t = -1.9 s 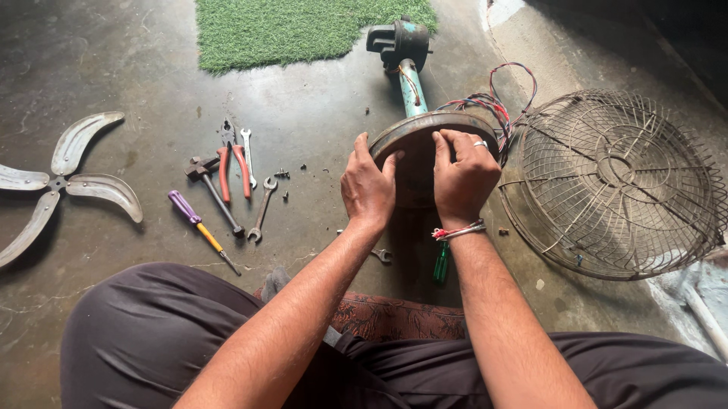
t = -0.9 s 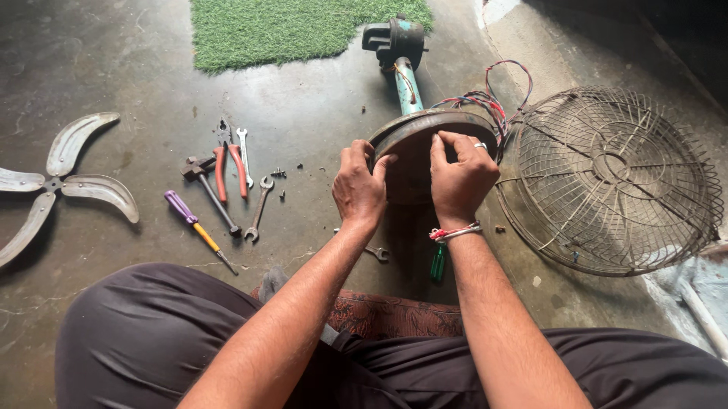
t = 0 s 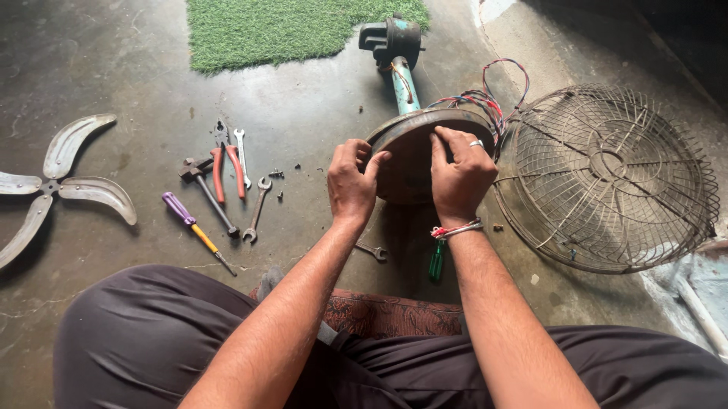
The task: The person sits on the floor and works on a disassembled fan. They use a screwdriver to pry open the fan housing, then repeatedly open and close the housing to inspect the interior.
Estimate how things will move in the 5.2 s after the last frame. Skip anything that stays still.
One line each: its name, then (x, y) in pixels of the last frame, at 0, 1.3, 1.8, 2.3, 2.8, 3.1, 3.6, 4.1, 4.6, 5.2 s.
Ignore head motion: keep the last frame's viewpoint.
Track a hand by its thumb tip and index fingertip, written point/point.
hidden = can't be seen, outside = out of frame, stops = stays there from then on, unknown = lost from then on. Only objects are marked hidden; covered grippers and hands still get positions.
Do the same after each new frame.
left hand: (388, 152)/(367, 151) (388, 158)/(383, 134) (388, 159)/(380, 135) (386, 161)/(379, 136) (382, 152)/(378, 132) (383, 151)/(368, 138) (386, 158)/(363, 128) (384, 157)/(364, 128) (385, 159)/(358, 124) (382, 161)/(355, 122)
right hand: (434, 135)/(440, 128) (437, 133)/(444, 132) (435, 135)/(443, 135) (432, 138)/(441, 136) (431, 139)/(440, 135) (433, 135)/(442, 133) (435, 135)/(441, 134) (501, 171)/(502, 164) (482, 178)/(483, 166) (484, 169)/(481, 161)

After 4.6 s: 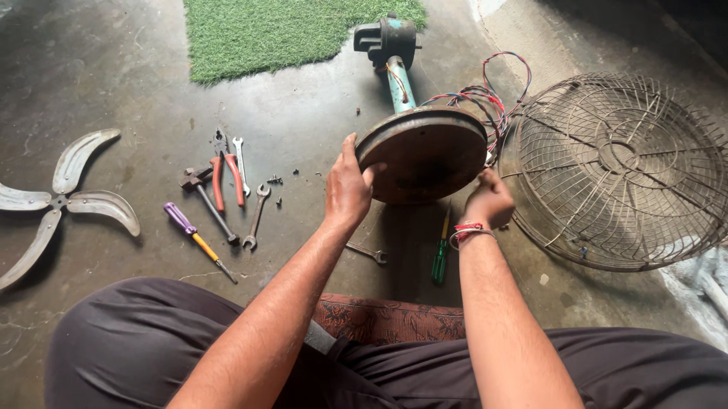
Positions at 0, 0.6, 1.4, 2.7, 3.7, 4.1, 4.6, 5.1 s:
left hand: (379, 165)/(349, 132) (375, 167)/(345, 130) (377, 164)/(347, 117) (375, 165)/(358, 121) (372, 164)/(354, 125) (375, 162)/(361, 133) stops

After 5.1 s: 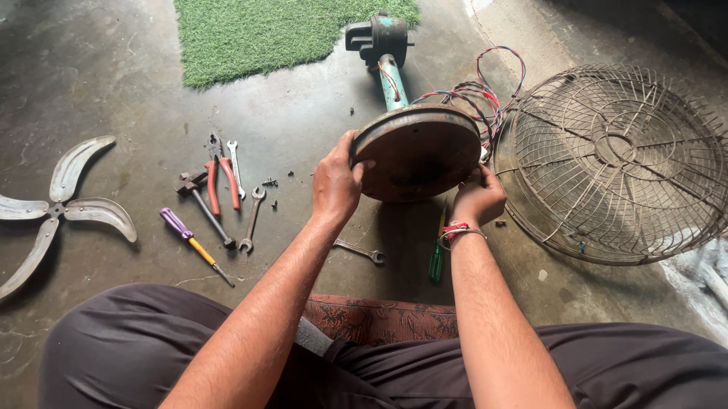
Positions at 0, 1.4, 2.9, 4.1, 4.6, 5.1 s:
round rusty metal fan base cover plate: (415, 156) (416, 155) (414, 160) (432, 196) (432, 192) (434, 206)
left hand: (364, 162)/(351, 130) (364, 164)/(351, 127) (389, 170)/(343, 148) (416, 221)/(430, 186) (415, 212)/(418, 180) (415, 240)/(419, 211)
right hand: (476, 169)/(475, 163) (476, 168)/(476, 163) (473, 190)/(470, 175) (486, 191)/(474, 181) (487, 190)/(476, 183) (478, 190)/(469, 189)

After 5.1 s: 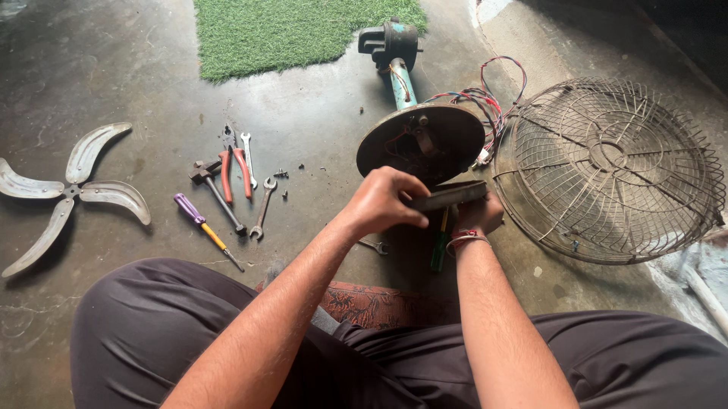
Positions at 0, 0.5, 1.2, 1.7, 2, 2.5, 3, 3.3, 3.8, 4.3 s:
round rusty metal fan base cover plate: (439, 198) (435, 214) (436, 218) (432, 211) (410, 220) (410, 226) (412, 224) (411, 223) (409, 223) (415, 246)
left hand: (423, 223)/(428, 197) (441, 263)/(459, 238) (367, 216)/(365, 211) (371, 228)/(374, 230) (355, 222)/(356, 222) (353, 222)/(361, 228) (357, 211)/(358, 222) (355, 210)/(360, 218) (359, 218)/(362, 220) (361, 225)/(372, 213)
right hand: (480, 187)/(471, 186) (478, 186)/(466, 180) (482, 186)/(471, 177) (496, 185)/(490, 177) (481, 193)/(475, 189) (469, 201)/(464, 194) (472, 205)/(462, 197) (471, 204)/(463, 196) (461, 208)/(444, 204) (475, 216)/(491, 223)

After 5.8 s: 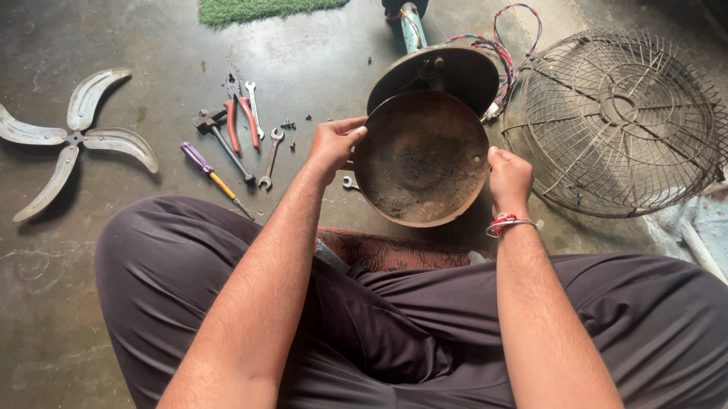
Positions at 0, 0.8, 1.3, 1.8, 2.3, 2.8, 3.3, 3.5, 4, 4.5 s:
round rusty metal fan base cover plate: (421, 158) (425, 160) (426, 161) (425, 164) (424, 164) (422, 165) (427, 163) (432, 164) (446, 154) (442, 137)
left hand: (364, 129)/(368, 119) (347, 121)/(359, 124) (355, 133)/(358, 127) (357, 138)/(364, 133) (356, 139)/(363, 133) (356, 138)/(363, 133) (358, 136)/(367, 122) (361, 139)/(372, 122) (369, 132)/(380, 120) (370, 118)/(375, 127)
right hand: (492, 148)/(488, 152) (494, 150)/(491, 159) (495, 150)/(492, 161) (495, 148)/(494, 162) (494, 150)/(492, 165) (492, 151)/(491, 167) (497, 151)/(494, 164) (501, 149)/(498, 160) (523, 130)/(511, 137) (532, 111)/(506, 123)

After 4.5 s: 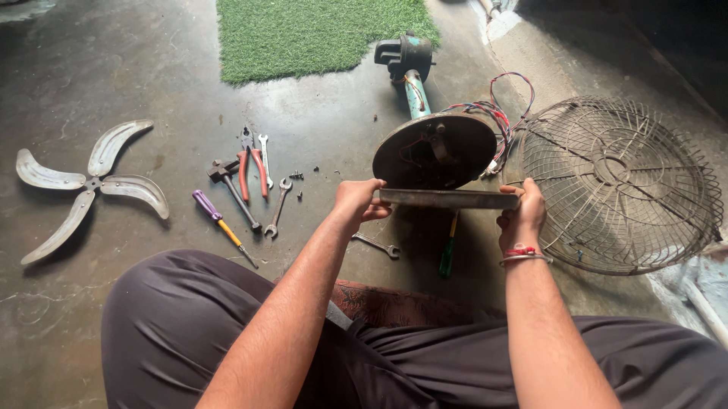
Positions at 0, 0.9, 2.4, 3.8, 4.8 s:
round rusty metal fan base cover plate: (447, 199) (436, 164) (438, 161) (438, 158) (445, 157)
left hand: (380, 180)/(384, 188) (401, 162)/(373, 174) (395, 162)/(383, 156) (406, 168)/(368, 143) (415, 157)/(407, 116)
right hand: (531, 179)/(508, 188) (510, 155)/(493, 177) (495, 151)/(490, 180) (486, 158)/(484, 178) (487, 154)/(481, 181)

